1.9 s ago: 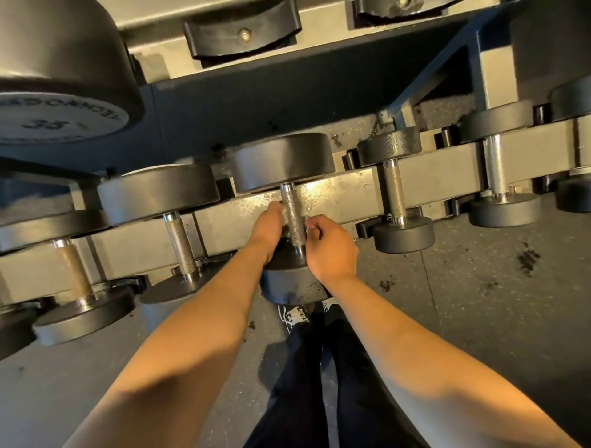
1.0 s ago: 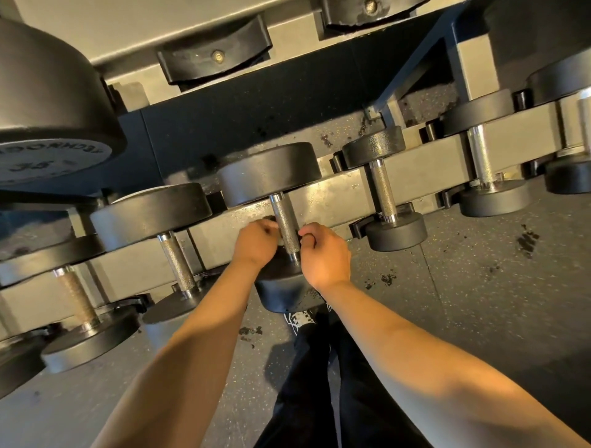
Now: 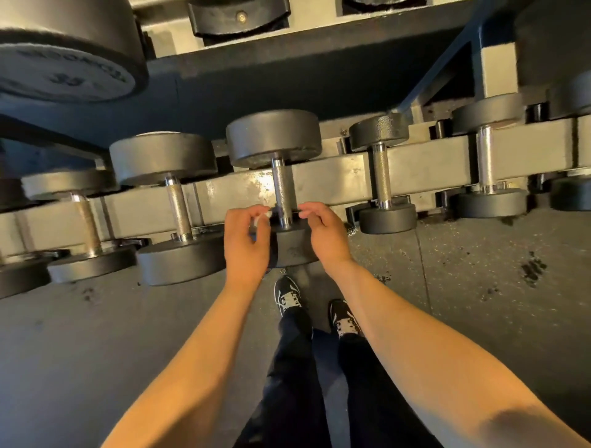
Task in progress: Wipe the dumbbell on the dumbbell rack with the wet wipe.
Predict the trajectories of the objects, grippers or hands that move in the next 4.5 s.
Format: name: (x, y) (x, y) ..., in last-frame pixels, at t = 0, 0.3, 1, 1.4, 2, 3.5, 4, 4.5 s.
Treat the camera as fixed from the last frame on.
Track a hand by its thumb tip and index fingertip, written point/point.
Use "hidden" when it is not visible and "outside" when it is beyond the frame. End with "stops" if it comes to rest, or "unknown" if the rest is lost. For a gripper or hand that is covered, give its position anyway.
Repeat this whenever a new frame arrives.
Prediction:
white wet wipe: (267, 214) (315, 234) (260, 239) (253, 241) (309, 231) (148, 230) outside outside
left hand: (263, 218)/(267, 209) (315, 272)/(326, 243) (260, 251)/(249, 229) (258, 251)/(244, 232) (329, 267)/(328, 233) (126, 224)/(159, 221) outside outside
right hand: (310, 214)/(298, 212) (328, 221)/(313, 216) (311, 232)/(302, 224) (304, 239)/(309, 216) (323, 226)/(313, 218) (144, 225)/(149, 190) outside outside

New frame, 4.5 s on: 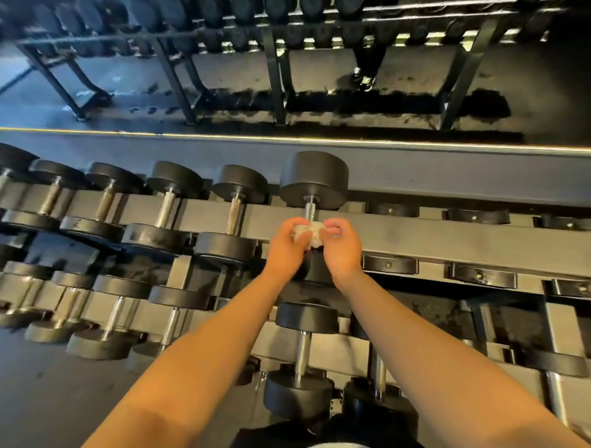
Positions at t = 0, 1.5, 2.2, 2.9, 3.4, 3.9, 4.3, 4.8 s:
white wet wipe: (311, 234) (306, 214) (301, 223) (308, 223) (307, 209) (307, 207) (309, 208) (313, 208)
left hand: (309, 232)/(308, 224) (304, 219)/(306, 222) (299, 226)/(307, 226) (304, 233)/(308, 234) (303, 219)/(310, 214) (299, 212)/(309, 211) (302, 235)/(304, 241) (300, 221)/(306, 217)
right hand: (328, 232)/(324, 225) (318, 221)/(318, 214) (319, 220)/(318, 213) (321, 220)/(312, 215) (322, 220)/(313, 224) (323, 220)/(315, 225) (324, 220)/(315, 224) (310, 212)/(319, 211)

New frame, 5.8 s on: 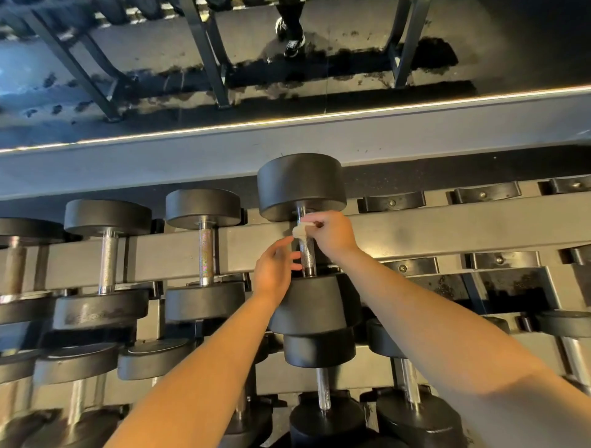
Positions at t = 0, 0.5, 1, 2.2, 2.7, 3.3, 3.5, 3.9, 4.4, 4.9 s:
white wet wipe: (301, 231) (301, 230) (311, 226) hidden hidden (303, 237) (297, 233) (294, 221) (298, 222) (306, 221)
left hand: (278, 247)/(288, 244) (284, 243)/(297, 239) (281, 244)/(297, 237) (283, 245)/(299, 239) (282, 246)/(300, 241) (277, 235)/(290, 231) (294, 236)/(301, 227) (295, 214)/(311, 220) (295, 214)/(303, 220) (300, 215)/(299, 225)
right hand: (310, 228)/(302, 221) (307, 229)/(305, 224) (308, 218)/(309, 216) (313, 250)/(304, 255) (308, 257)/(315, 263) (302, 229)/(304, 247) (308, 225)/(295, 238) (325, 215)/(308, 236) (337, 212)/(316, 228) (319, 227)/(309, 239)

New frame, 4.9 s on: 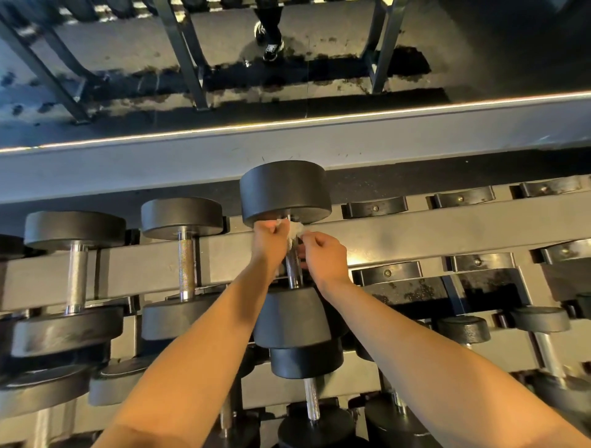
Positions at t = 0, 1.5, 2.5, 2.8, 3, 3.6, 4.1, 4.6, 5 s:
white wet wipe: (292, 229) (282, 229) (288, 249) (284, 254) (295, 277) (292, 277) (320, 310) outside outside
left hand: (285, 224)/(285, 234) (280, 271)/(279, 255) (272, 273)/(278, 257) (271, 272)/(276, 255) (272, 272)/(278, 256) (272, 272)/(277, 256) (317, 326)/(311, 291) outside/(341, 447) outside
right hand: (305, 236)/(295, 248) (294, 226)/(286, 217) (304, 241)/(292, 240) (298, 247)/(287, 247) (304, 269)/(298, 269) (290, 276)/(298, 268) (328, 301)/(324, 305) outside/(366, 435) outside

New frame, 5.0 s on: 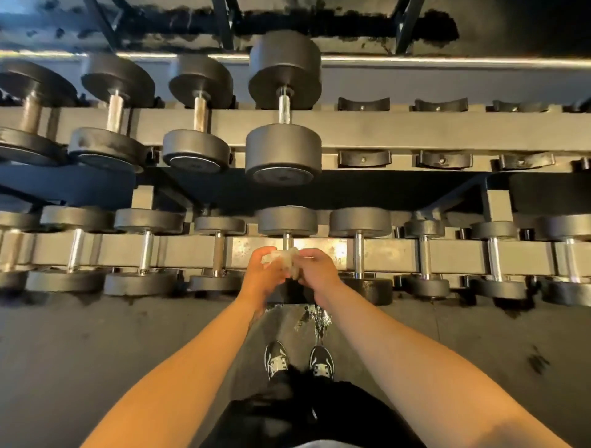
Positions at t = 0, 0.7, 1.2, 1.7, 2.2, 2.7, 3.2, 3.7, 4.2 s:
white wet wipe: (282, 260) (282, 241) (284, 250) (282, 249) (285, 260) (284, 265) (295, 247) (292, 243) (291, 250)
left hand: (280, 261)/(281, 254) (287, 243)/(290, 241) (283, 253)/(283, 253) (283, 256)/(281, 260) (282, 262)/(281, 264) (285, 264)/(281, 266) (281, 272)/(276, 257) (276, 269)/(281, 259) (275, 269)/(280, 263)
right hand: (293, 259)/(294, 256) (293, 258)/(298, 250) (290, 265)/(286, 262) (290, 263)/(287, 263) (292, 262)/(290, 263) (289, 264)/(290, 262) (299, 243)/(296, 241) (291, 240)/(286, 248) (292, 247)/(290, 252)

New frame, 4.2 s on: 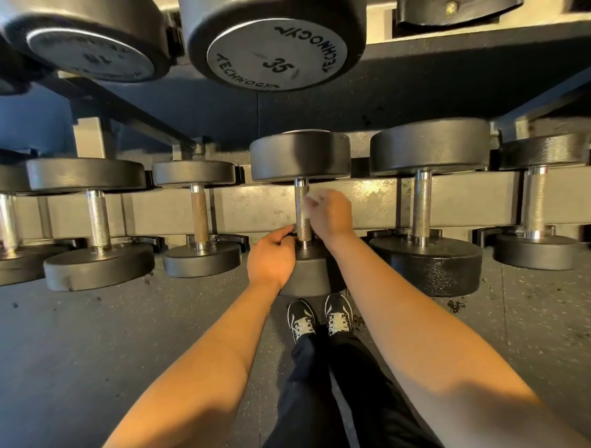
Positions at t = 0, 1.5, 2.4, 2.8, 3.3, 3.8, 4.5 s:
white wet wipe: (309, 203) (284, 203) (292, 201) (294, 198) (296, 194) (307, 224) hidden
left hand: (286, 237)/(293, 224) (279, 204)/(282, 201) (294, 200)/(306, 203) (292, 220)/(301, 230) (292, 196)/(296, 202) (306, 227)/(307, 237) (312, 239)/(316, 241)
right hand: (310, 199)/(308, 206) (314, 231)/(314, 211) (313, 227)/(306, 213) (319, 226)/(310, 218) (317, 222)/(312, 216) (323, 226)/(313, 227) (326, 224)/(321, 213)

